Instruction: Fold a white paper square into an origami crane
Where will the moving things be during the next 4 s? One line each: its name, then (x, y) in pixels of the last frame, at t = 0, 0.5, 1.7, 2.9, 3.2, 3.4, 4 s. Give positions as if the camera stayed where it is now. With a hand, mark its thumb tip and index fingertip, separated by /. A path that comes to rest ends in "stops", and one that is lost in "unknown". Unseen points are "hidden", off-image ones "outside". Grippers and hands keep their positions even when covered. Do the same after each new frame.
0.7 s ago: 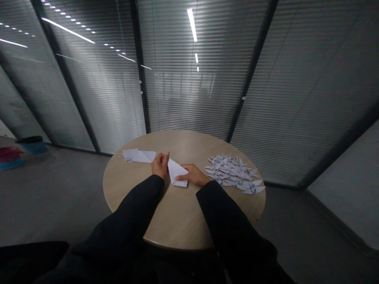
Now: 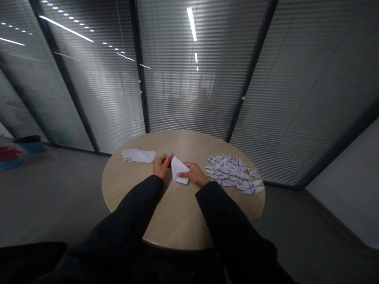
partly folded white paper square: (179, 170) (180, 170) (184, 179) (190, 172) (189, 172) (187, 175) (184, 173)
left hand: (173, 154)/(172, 162) (176, 158)/(174, 163) (187, 172)/(185, 174) (189, 172)/(187, 179) (188, 171)/(186, 179) (187, 169)/(185, 176) (185, 167)/(183, 172)
right hand: (177, 175)/(177, 170) (177, 174)/(177, 169) (182, 163)/(183, 165) (190, 156)/(190, 159) (190, 156)/(190, 159) (186, 159)/(187, 162) (184, 162)/(185, 161)

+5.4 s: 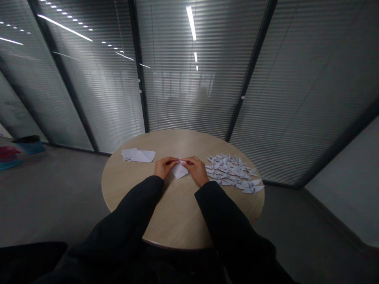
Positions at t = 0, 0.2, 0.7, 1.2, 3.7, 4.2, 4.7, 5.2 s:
right hand: (182, 162)/(181, 160) (182, 163)/(180, 161) (183, 161)/(180, 162) (186, 160)/(183, 157) (188, 164)/(188, 154) (189, 164)/(188, 156) unknown

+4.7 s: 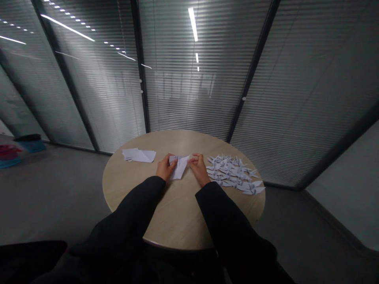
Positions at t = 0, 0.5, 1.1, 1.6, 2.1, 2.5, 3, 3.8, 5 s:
partly folded white paper square: (179, 166) (179, 168) (180, 164) (181, 168) (176, 168) (175, 169) (175, 167) (179, 162) (176, 159)
left hand: (177, 159)/(176, 159) (180, 160)/(178, 161) (177, 157)/(174, 158) (177, 157)/(178, 158) (172, 153)/(175, 156) (172, 152)/(174, 156) (173, 153)/(175, 156) (180, 162)/(176, 158) (177, 158)/(174, 157)

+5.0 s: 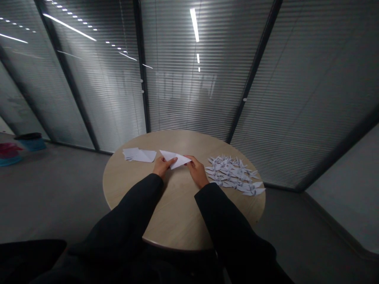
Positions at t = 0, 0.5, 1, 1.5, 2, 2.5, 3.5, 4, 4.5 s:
partly folded white paper square: (176, 159) (178, 164) (176, 165) (175, 166) (173, 163) (177, 159) (178, 167) (176, 169) (175, 168)
left hand: (177, 159)/(174, 157) (181, 162)/(178, 161) (173, 155)/(172, 156) (165, 151)/(164, 156) (160, 149)/(163, 151) (173, 156)/(174, 149) (174, 154)/(176, 161) (175, 155)/(177, 159) (176, 158)/(175, 158)
right hand: (189, 164)/(183, 156) (183, 162)/(182, 164) (182, 164)/(181, 166) (182, 165)/(181, 168) (188, 162)/(188, 168) (189, 160)/(190, 166) (187, 162)/(181, 158) (185, 166)/(177, 163) (183, 163)/(179, 161)

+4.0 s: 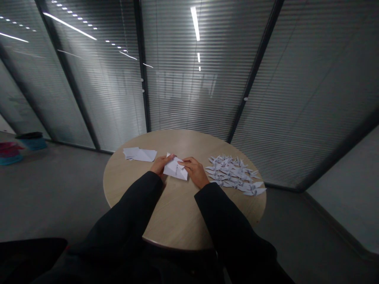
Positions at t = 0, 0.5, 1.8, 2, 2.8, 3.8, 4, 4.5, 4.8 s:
left hand: (175, 154)/(177, 159) (177, 158)/(175, 157) (181, 164)/(179, 157) (181, 164)/(179, 156) (180, 159)/(178, 159) (177, 156)/(177, 157) stops
right hand: (185, 166)/(177, 163) (183, 163)/(180, 160) (181, 167)/(182, 171) stops

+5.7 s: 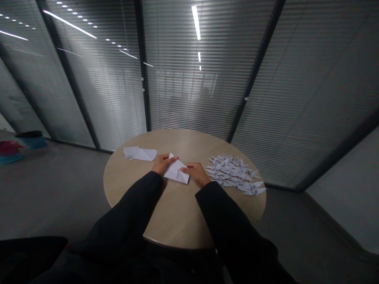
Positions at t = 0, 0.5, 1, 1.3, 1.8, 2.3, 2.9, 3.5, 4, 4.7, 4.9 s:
partly folded white paper square: (177, 170) (177, 171) (176, 173) (176, 174) (177, 171) (177, 172) (177, 172) (169, 163) (178, 170) (178, 171) (180, 168)
left hand: (180, 158)/(177, 160) (179, 157)/(176, 161) (175, 154)/(174, 162) (171, 153)/(174, 162) (181, 163)/(177, 164) (181, 164)/(178, 164) (182, 164)/(179, 166) (171, 155)/(167, 158) (181, 162)/(178, 166) (177, 157)/(175, 159) (170, 153)/(171, 157)
right hand: (180, 169)/(181, 170) (180, 169)/(180, 171) (179, 172)/(181, 173) (178, 174)/(181, 174) (180, 171)/(182, 172) (181, 167)/(181, 171) (181, 168)/(180, 171) (186, 160)/(184, 163) (181, 166)/(183, 168) (183, 166)/(184, 167) (187, 162)/(188, 163)

